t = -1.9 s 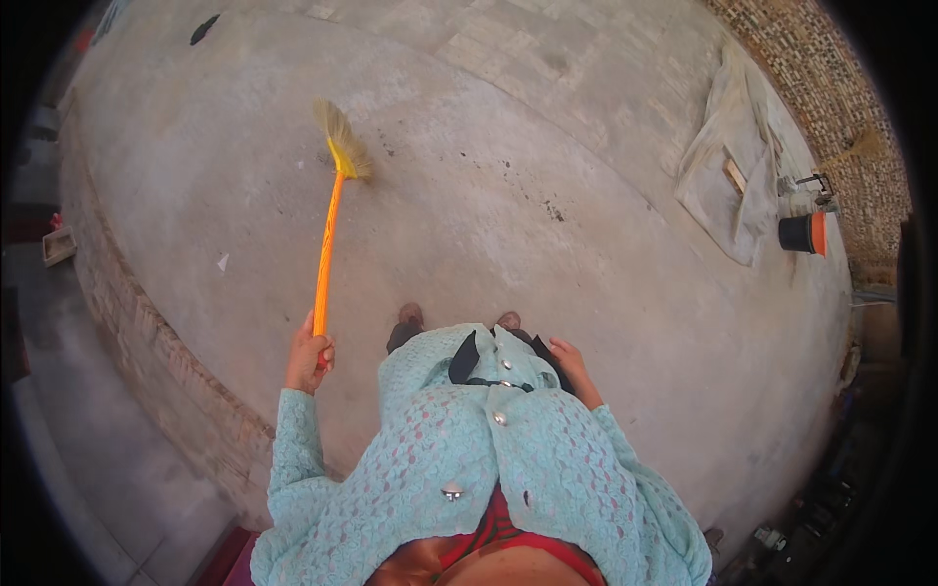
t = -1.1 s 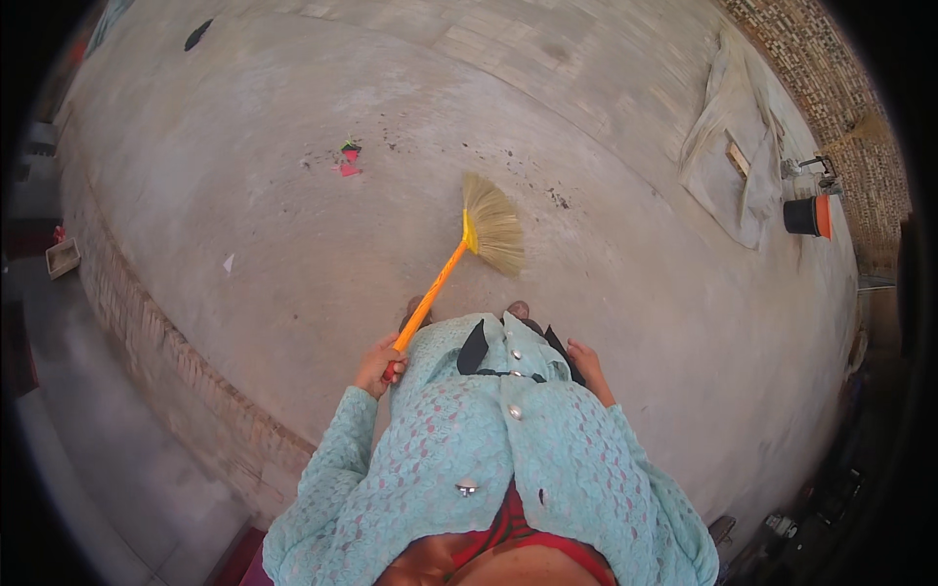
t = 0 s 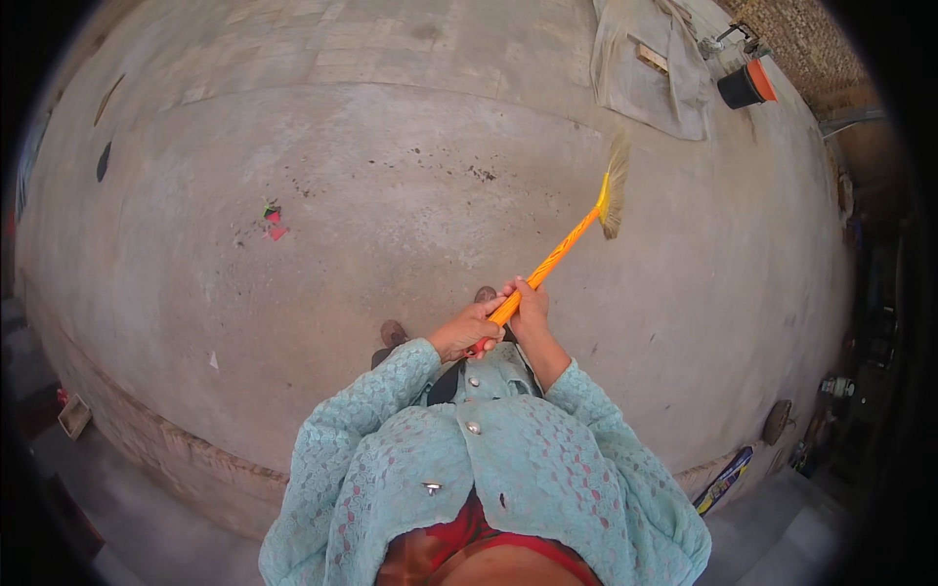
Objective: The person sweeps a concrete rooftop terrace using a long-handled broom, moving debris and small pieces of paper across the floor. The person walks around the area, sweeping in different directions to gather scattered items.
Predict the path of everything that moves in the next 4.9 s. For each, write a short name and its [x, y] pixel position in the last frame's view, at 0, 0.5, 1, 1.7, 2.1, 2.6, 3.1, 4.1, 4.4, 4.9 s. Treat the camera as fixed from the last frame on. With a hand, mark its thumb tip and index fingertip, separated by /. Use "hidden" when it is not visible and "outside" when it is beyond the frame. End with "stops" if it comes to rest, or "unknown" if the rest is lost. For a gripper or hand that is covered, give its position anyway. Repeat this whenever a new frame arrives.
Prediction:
straw broom with orange handle: [564, 246] [487, 227] [299, 253] [482, 289] [339, 292] [326, 265] [504, 300] [397, 168] [449, 177] [358, 95]
left hand: [504, 332]/[510, 299] [480, 306]/[477, 288] [336, 392]/[317, 360] [431, 350]/[437, 332] [330, 413]/[322, 389] [325, 433]/[312, 392] [436, 351]/[439, 336] [375, 315]/[369, 284] [400, 268]/[399, 253] [403, 195]/[367, 183]
right hand: [517, 279]/[523, 280] [463, 276]/[466, 275] [420, 274]/[416, 269] [533, 339]/[531, 333] [523, 336]/[522, 329] [509, 329]/[505, 321] [538, 332]/[535, 324] [556, 209]/[551, 207] [570, 218]/[566, 218] [565, 157]/[557, 159]

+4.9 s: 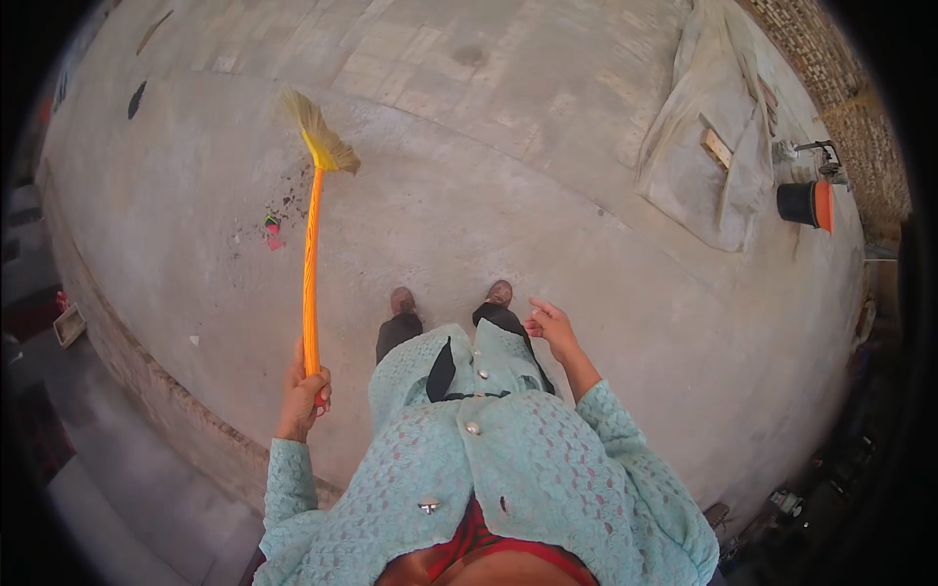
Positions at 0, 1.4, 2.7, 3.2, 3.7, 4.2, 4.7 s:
straw broom with orange handle: [312, 234] [325, 194] [401, 74] [531, 1] [512, 6] outside outside
left hand: [328, 380]/[309, 339] [380, 299]/[347, 265] [386, 261]/[384, 258] [358, 186]/[359, 189] [393, 209]/[393, 212] [405, 134]/[401, 139] [408, 43]/[407, 47]
right hand: [535, 312]/[531, 303] [354, 247]/[357, 240] [421, 80]/[420, 84] [571, 26]/[565, 30] [510, 25]/[512, 26] outside outside

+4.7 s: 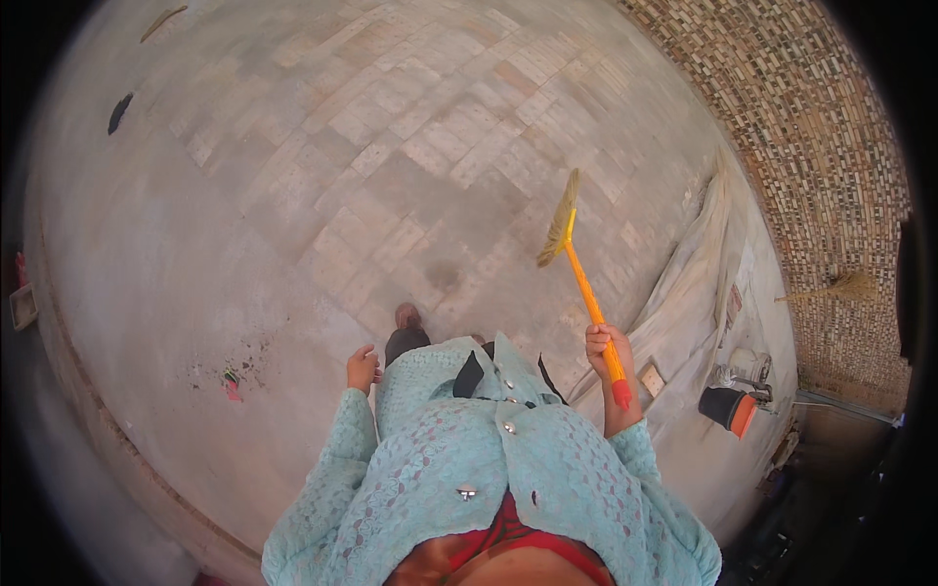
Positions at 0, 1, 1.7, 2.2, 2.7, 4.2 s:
straw broom with orange handle: [583, 283] [538, 209] [642, 269] [544, 169] [532, 92] [548, 63]
left hand: [375, 357]/[374, 347] [376, 329]/[373, 322] [390, 311]/[384, 304] [405, 341]/[397, 334] [421, 267]/[415, 264] [522, 104]/[522, 106]
right hand: [602, 325]/[598, 323] [570, 245]/[565, 246] [641, 278]/[639, 276] [551, 191]/[548, 194] [608, 122]/[589, 119] [592, 192]/[590, 189]

